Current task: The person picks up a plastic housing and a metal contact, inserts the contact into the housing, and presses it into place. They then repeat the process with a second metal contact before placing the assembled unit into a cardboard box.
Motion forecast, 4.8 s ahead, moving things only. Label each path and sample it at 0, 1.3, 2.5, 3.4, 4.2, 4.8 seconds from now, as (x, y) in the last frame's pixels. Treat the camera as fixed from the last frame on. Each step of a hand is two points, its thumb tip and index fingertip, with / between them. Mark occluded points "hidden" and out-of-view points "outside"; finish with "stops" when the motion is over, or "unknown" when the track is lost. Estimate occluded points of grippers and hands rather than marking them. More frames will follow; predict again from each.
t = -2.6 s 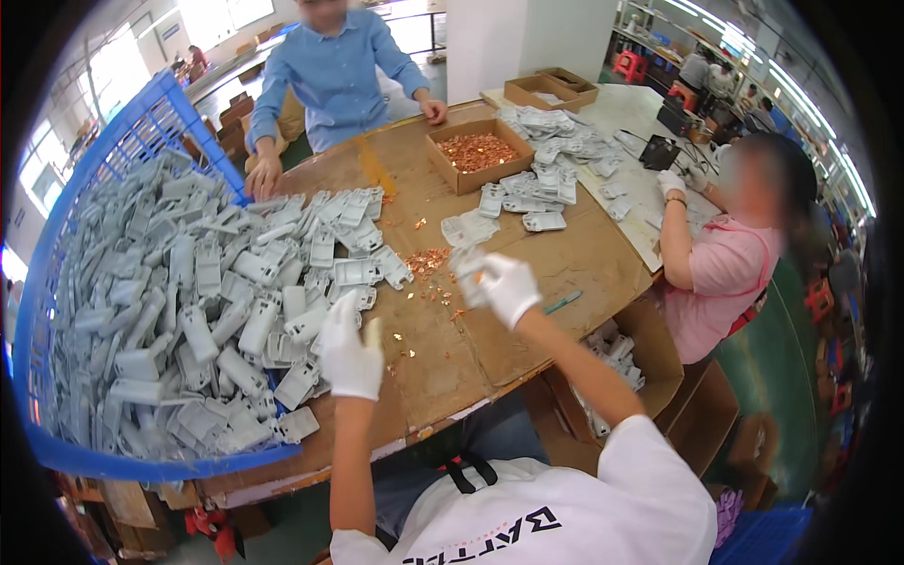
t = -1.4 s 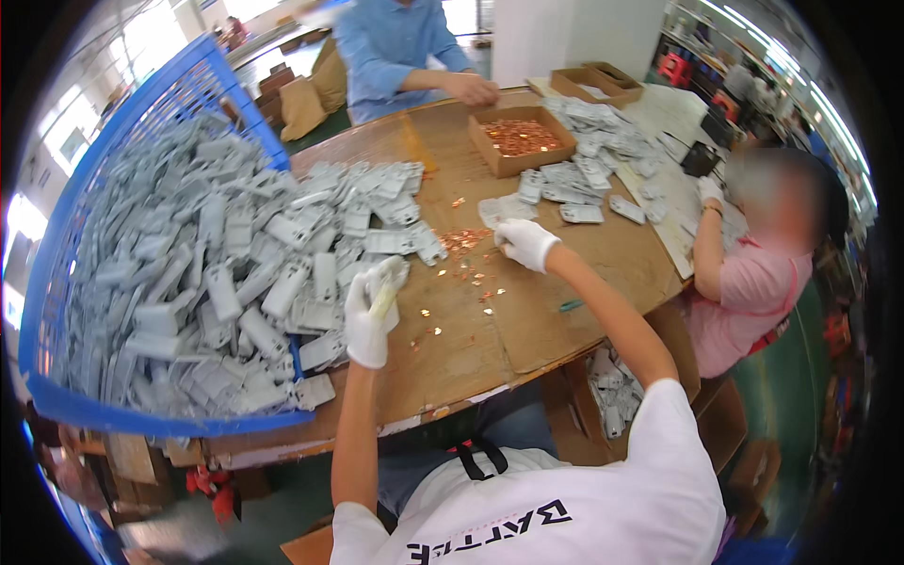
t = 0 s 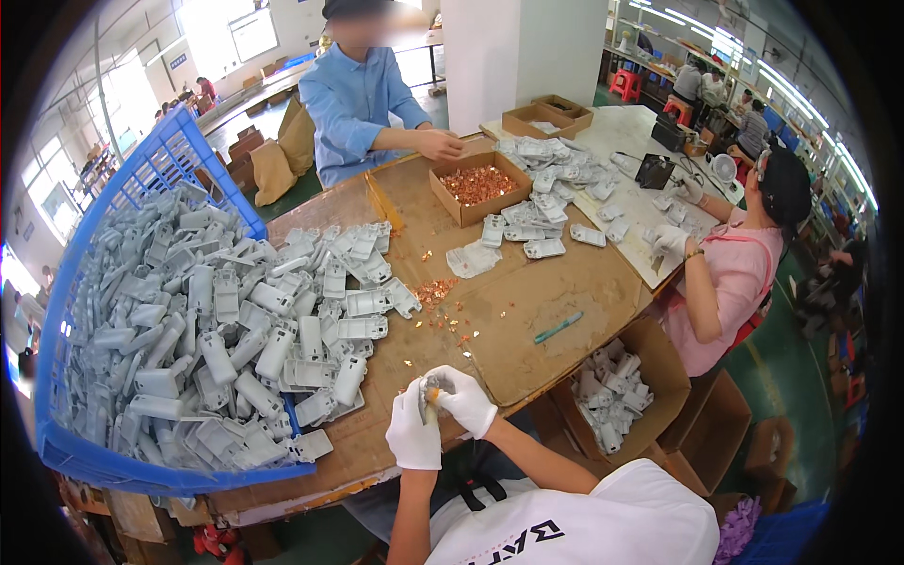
white plastic housing: (428, 394) (435, 413) (434, 407) (421, 412) (416, 426) (414, 411)
small copper contact: (431, 388) (432, 402) (430, 398) (417, 400) hidden hidden
left hand: (426, 406)/(418, 381) (440, 417)/(424, 411) (440, 412)/(424, 407) (420, 421)/(399, 399) (412, 417)/(405, 411) (410, 414)/(402, 394)
right hand: (425, 390)/(422, 381) (431, 404)/(429, 400) (435, 397)/(428, 392) (435, 408)/(416, 389) (444, 426)/(427, 413) (440, 415)/(419, 403)

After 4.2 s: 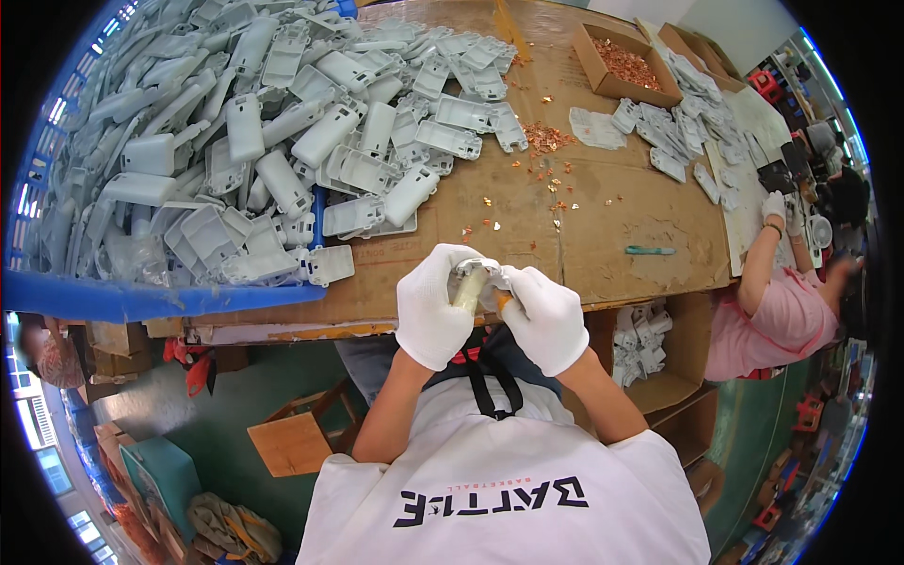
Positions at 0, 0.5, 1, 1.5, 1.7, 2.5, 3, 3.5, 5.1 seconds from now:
white plastic housing: (480, 282) (487, 264) (489, 270) (471, 270) (486, 291) (487, 295) (490, 246) (516, 230) hidden
left hand: (478, 270)/(473, 259) (479, 265)/(477, 236) (492, 292)/(482, 244) (479, 295)/(468, 248) (488, 309)/(478, 269) (497, 312)/(494, 282) (500, 261)/(494, 229) (514, 242)/(507, 205) (438, 189)/(438, 188)
right hand: (508, 296)/(499, 272) (510, 280)/(499, 257) (507, 294)/(496, 267) (494, 297)/(473, 273) (498, 308)/(475, 290) (509, 311)/(489, 298) (505, 277)/(490, 252) (528, 273)/(520, 235) (596, 153)/(592, 149)

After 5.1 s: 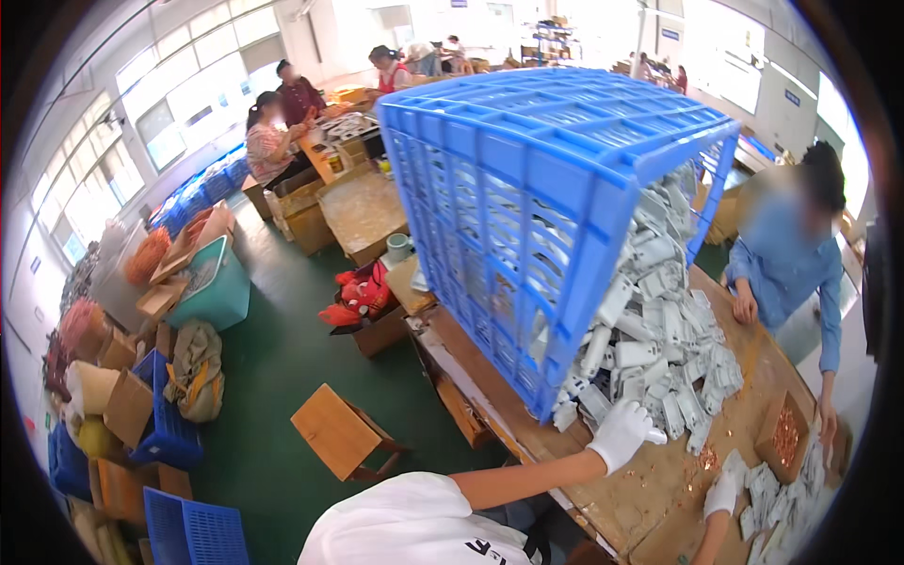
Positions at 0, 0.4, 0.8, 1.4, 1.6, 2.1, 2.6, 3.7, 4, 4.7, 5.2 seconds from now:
white plastic housing: (650, 429) (649, 446) (629, 459) (630, 466) (634, 466) (624, 476) (633, 471) (637, 474) (631, 476) (628, 481) (656, 480)
small copper contact: hidden hidden (705, 455) (640, 456) (641, 460) (630, 468) (643, 463) hidden hidden hidden hidden
left hand: (639, 432)/(639, 431) (646, 449)/(651, 435) (627, 464)/(637, 438) (625, 466)/(641, 443) (630, 469)/(646, 448) (621, 480)/(619, 468) (631, 467)/(647, 450) (641, 465)/(651, 460) (637, 467)/(647, 461) (632, 476)/(641, 467) (646, 462)/(656, 448)
right hand: (719, 485)/(719, 480) (724, 485)/(730, 470) (701, 464)/(706, 453) (639, 460)/(648, 458) (640, 462)/(642, 461) (631, 471)/(635, 471) (642, 473)/(655, 457) (638, 490)/(652, 474) (634, 492)/(647, 473) (627, 499)/(641, 482) (665, 492)/(671, 483)

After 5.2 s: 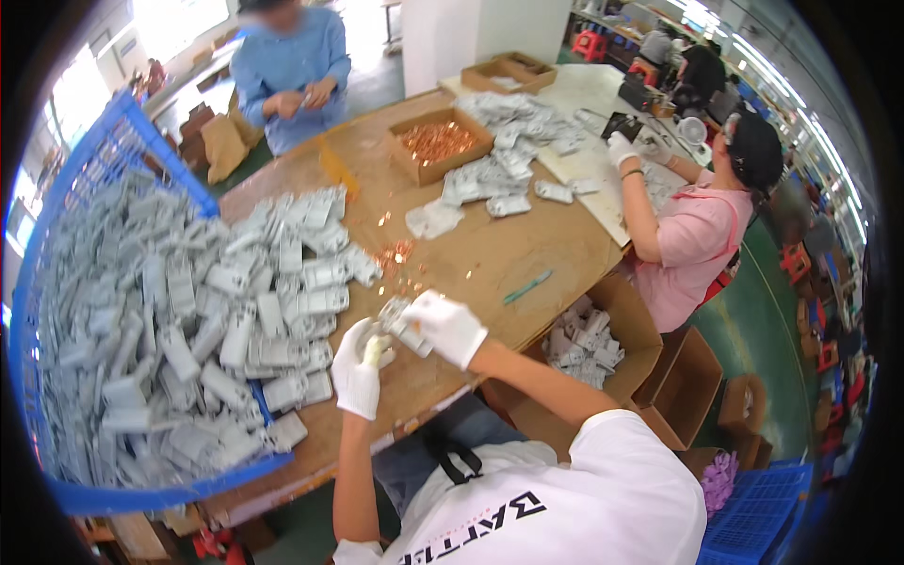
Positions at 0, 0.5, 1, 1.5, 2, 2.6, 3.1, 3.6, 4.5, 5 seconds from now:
white plastic housing: hidden (331, 292) (359, 349) (354, 390) (365, 379) (366, 353) (370, 357) (384, 359) (375, 338) (376, 344)
small copper contact: hidden hidden hidden hidden (429, 261) (377, 327) (369, 346) (382, 345) (368, 327) (370, 334)
left hand: (375, 339)/(366, 320) (330, 302)/(328, 294) (365, 360)/(356, 358) (361, 395)/(355, 393) (370, 390)/(337, 364) (369, 362)/(342, 331) (377, 361)/(352, 334) (379, 363)/(368, 337) (368, 344)/(349, 321) (375, 353)/(349, 329)
right hand: (424, 317)/(415, 310) (460, 236)/(451, 232) (440, 284)/(431, 287) (450, 285)/(449, 285) (444, 277)/(441, 276) (388, 325)/(378, 317) (378, 348)/(372, 338) (384, 347)/(385, 335) (383, 333)/(371, 308) (405, 352)/(379, 333)

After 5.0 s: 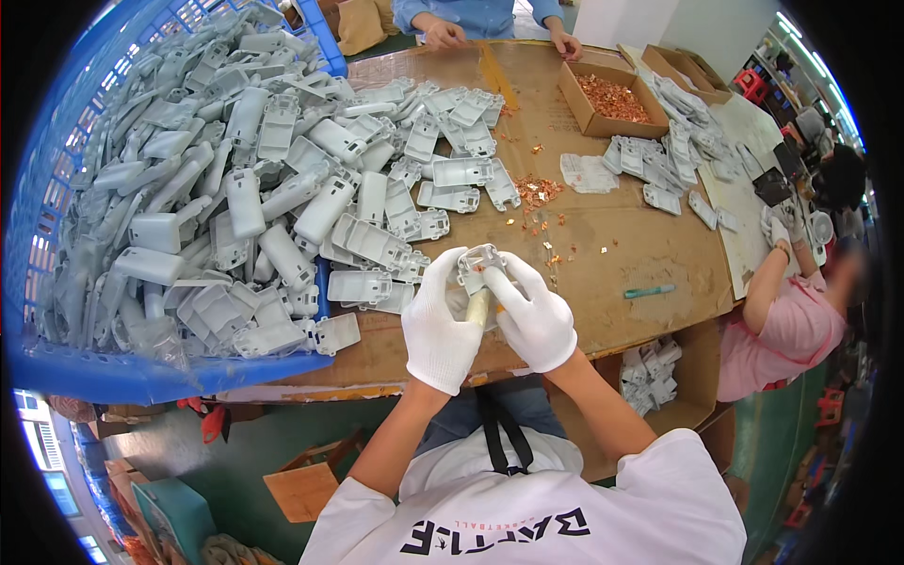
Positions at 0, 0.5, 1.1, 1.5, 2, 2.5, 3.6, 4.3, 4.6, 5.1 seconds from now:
white plastic housing: (482, 278) (495, 290) (488, 294) (499, 306) (503, 302) (497, 298) hidden hidden hidden hidden
white plastic housing: hidden hidden hidden hidden hidden hidden (410, 270) (461, 276) (466, 272) (496, 282)
small copper contact: hidden hidden hidden hidden hidden hidden hidden hidden (543, 239) (505, 262)
left hand: (478, 289)/(460, 250) (496, 299)/(480, 261) (484, 278)/(484, 265) (493, 289)/(496, 279) (500, 321)/(499, 274) (496, 316)/(495, 276) (392, 288)/(407, 256) (445, 270)/(461, 246) (446, 259)/(458, 245) (496, 285)/(490, 246)
right hand: (506, 300)/(492, 269) (512, 305)/(501, 279) (510, 313)/(502, 294) (517, 325)/(505, 307) (523, 314)/(504, 291) (513, 309)/(496, 285) (579, 263)/(570, 254) (548, 248)/(546, 243) (551, 248)/(549, 238) (517, 268)/(511, 252)

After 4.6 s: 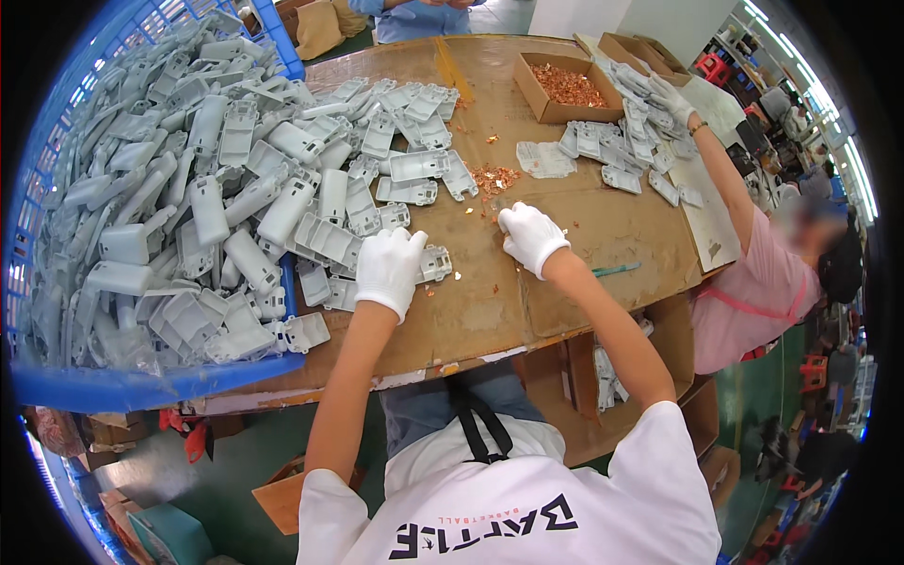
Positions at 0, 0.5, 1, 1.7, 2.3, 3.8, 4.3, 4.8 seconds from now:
white plastic housing: (428, 264) (457, 270) (459, 284) (470, 300) (449, 282) (489, 297) (584, 202) hidden
small copper contact: (503, 226) (464, 248) (463, 274) (470, 284) (447, 268) hidden hidden hidden
left hand: (407, 253)/(418, 238) (458, 273)/(449, 236) (456, 289)/(444, 257) (464, 303)/(454, 283) (448, 292)/(439, 260) (377, 310)/(352, 269) (378, 332)/(364, 288) (368, 330)/(351, 293)
right hand: (511, 235)/(509, 225) (477, 254)/(469, 238) (481, 278)/(467, 264) (471, 285)/(472, 276) (466, 279)/(456, 263) (503, 296)/(498, 280) (599, 203)/(597, 211) (564, 201)/(554, 180)

